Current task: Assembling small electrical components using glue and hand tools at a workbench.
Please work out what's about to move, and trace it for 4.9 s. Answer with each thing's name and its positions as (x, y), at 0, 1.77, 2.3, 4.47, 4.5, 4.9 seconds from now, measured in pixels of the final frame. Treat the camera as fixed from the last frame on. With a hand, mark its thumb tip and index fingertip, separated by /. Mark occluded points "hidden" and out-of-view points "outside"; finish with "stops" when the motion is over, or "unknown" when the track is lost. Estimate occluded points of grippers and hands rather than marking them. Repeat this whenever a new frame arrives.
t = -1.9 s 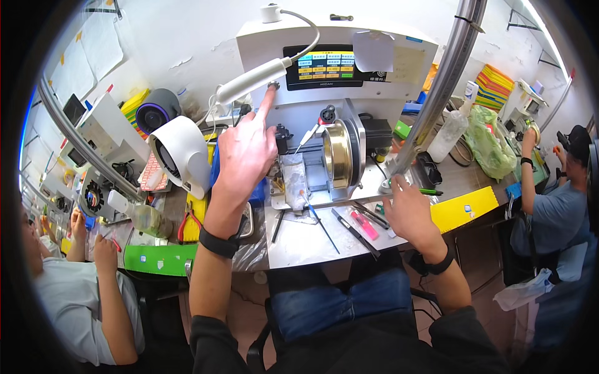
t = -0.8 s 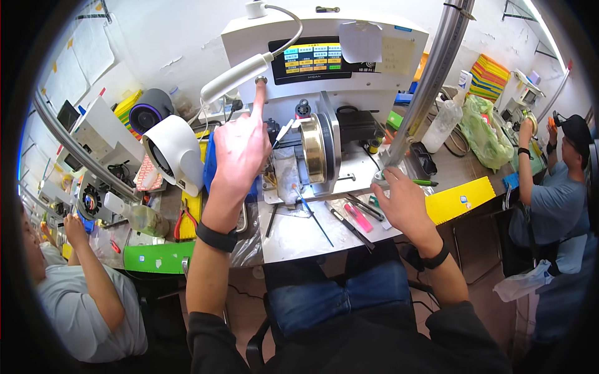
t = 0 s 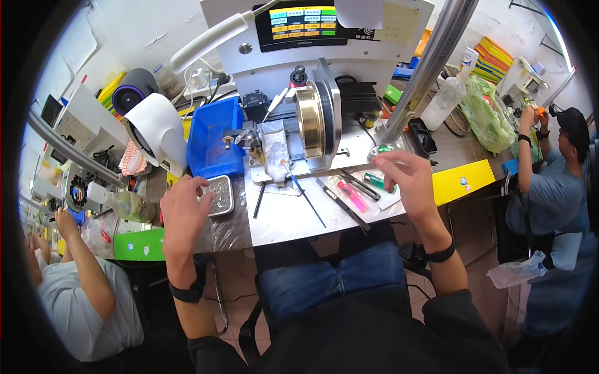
tiny metal electrical component: hidden (199, 182) (202, 185) (309, 200) stops
left hand: (212, 195)/(204, 187) (199, 187)/(195, 179) (198, 189)/(194, 182) (304, 205)/(303, 198) stops
right hand: (380, 161)/(376, 160) (372, 198)/(373, 197) (376, 195)/(380, 194) (314, 198)/(310, 202) stops

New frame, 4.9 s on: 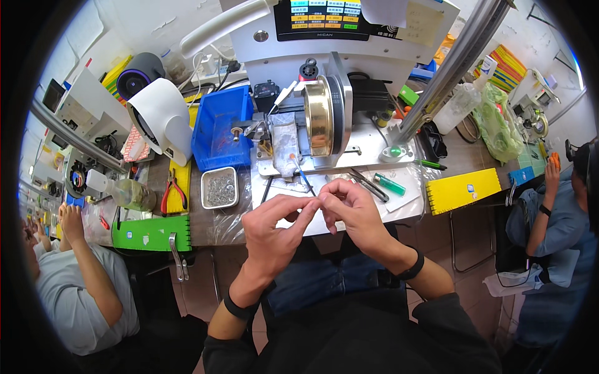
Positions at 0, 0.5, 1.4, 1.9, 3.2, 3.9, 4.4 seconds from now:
tiny metal electrical component: (318, 198) (307, 200) (275, 123) (273, 123) stops
left hand: (312, 205)/(311, 197) (268, 116)/(264, 119) (268, 154)/(254, 147) (264, 153)/(255, 151) (264, 153)/(260, 152) (262, 152)/(254, 154) (262, 154)/(255, 155)
right hand: (323, 195)/(320, 200) (310, 196)/(310, 201) (279, 119)/(276, 124) (273, 117)/(277, 122) (272, 120)/(275, 124) (279, 120)/(274, 124) (280, 119)/(275, 124)

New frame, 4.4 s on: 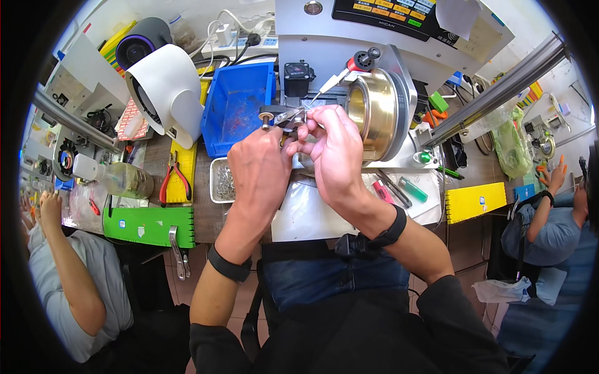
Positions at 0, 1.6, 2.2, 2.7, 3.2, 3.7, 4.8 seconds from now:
left hand: (286, 144)/(278, 145) (355, 115)/(361, 110) (230, 127)/(239, 105) (229, 117)/(235, 101) (288, 141)/(276, 137) (290, 137)/(280, 136) (288, 100)/(287, 103)

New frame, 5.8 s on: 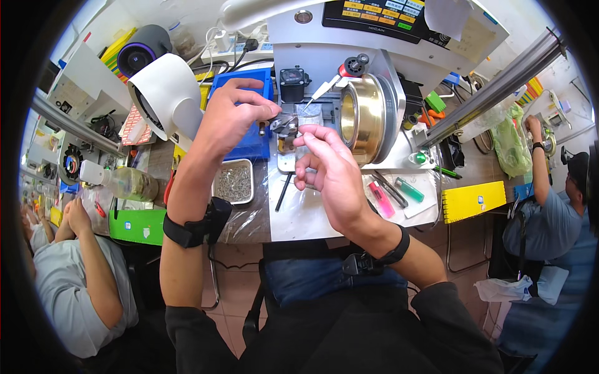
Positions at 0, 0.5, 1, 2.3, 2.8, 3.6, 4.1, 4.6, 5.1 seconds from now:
left hand: (269, 109)/(274, 105) (288, 105)/(286, 102) (280, 82)/(279, 82) (301, 94)/(311, 74) (293, 101)/(296, 93) (289, 137)/(298, 128) (287, 135)/(299, 131) (283, 137)/(304, 133) (291, 142)/(297, 137)
right hand: (309, 135)/(300, 131) (315, 128)/(302, 126) (311, 125)/(305, 129) (300, 111)/(298, 114) (301, 110)/(299, 108) (354, 217)/(345, 227) (355, 211)/(345, 221) (362, 208)/(344, 191) (347, 209)/(334, 190)

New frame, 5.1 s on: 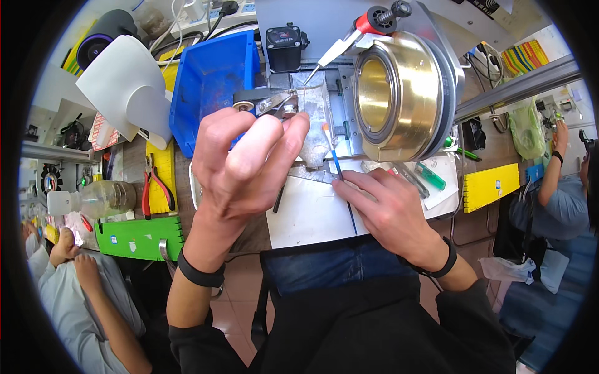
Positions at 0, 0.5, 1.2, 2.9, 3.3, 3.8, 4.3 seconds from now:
thin blue paintbrush: (341, 179) (350, 172) (366, 162) (340, 172) stops
left hand: (287, 126)/(297, 123) (288, 126)/(300, 121) (279, 131)/(294, 121) (279, 123)/(300, 120) (270, 126)/(289, 121) (266, 105)/(276, 100) (267, 92)/(269, 91)
right hand: (361, 203)/(345, 181) (356, 186)/(348, 163) (382, 182)/(371, 165) (452, 172)/(457, 151) (446, 172)/(454, 153) (443, 174)/(451, 155) (442, 173)/(448, 156)

